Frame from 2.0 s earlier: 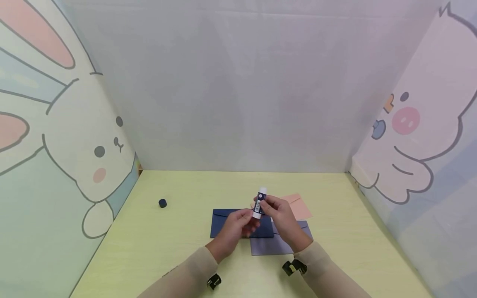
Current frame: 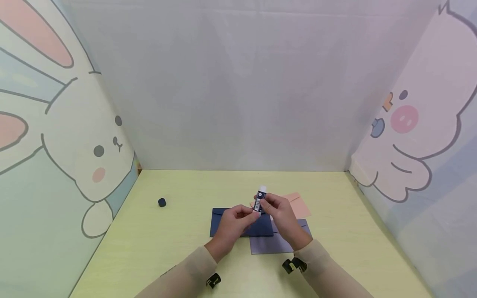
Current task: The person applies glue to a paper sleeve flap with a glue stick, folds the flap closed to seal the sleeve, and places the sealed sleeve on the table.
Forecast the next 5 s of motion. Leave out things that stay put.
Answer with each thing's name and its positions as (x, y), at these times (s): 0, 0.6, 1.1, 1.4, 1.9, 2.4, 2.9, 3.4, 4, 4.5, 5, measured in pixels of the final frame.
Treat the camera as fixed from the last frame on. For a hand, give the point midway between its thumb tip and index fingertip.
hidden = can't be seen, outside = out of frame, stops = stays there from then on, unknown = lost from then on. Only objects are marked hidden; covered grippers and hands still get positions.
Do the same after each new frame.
navy and white glue stick: (260, 200) (261, 201) (258, 203) (258, 203) (257, 203) (257, 203) (257, 203) (266, 205) (272, 208) (271, 205) (266, 199)
navy glue stick cap: (162, 202) (162, 202) (162, 202) (162, 202) (162, 202) (162, 202) (162, 202) (162, 202) (161, 200) (176, 194) (236, 191)
left hand: (258, 217) (260, 218) (256, 217) (257, 217) (258, 220) (257, 221) (257, 222) (225, 204) (159, 205) (177, 196) (235, 192)
right hand: (258, 201) (258, 201) (257, 202) (257, 202) (255, 203) (256, 205) (255, 204) (263, 205) (271, 211) (268, 206) (259, 203)

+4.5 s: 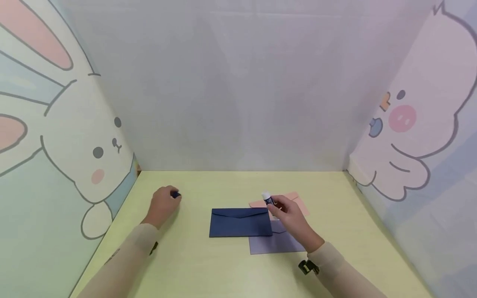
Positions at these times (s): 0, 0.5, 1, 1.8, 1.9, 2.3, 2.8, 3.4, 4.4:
navy and white glue stick: (271, 204) (265, 199) (261, 203) (263, 209) (263, 209) (265, 211) (327, 208) (332, 216) (256, 186)
navy glue stick cap: (175, 195) (235, 191) (244, 197) (249, 205) (251, 207) (252, 207) (317, 211) (326, 224) (246, 182)
left hand: (177, 196) (235, 192) (244, 200) (249, 209) (250, 210) (252, 211) (222, 201) (222, 202) (217, 203)
right hand: (267, 206) (258, 202) (254, 207) (254, 213) (254, 214) (257, 214) (322, 213) (332, 224) (256, 190)

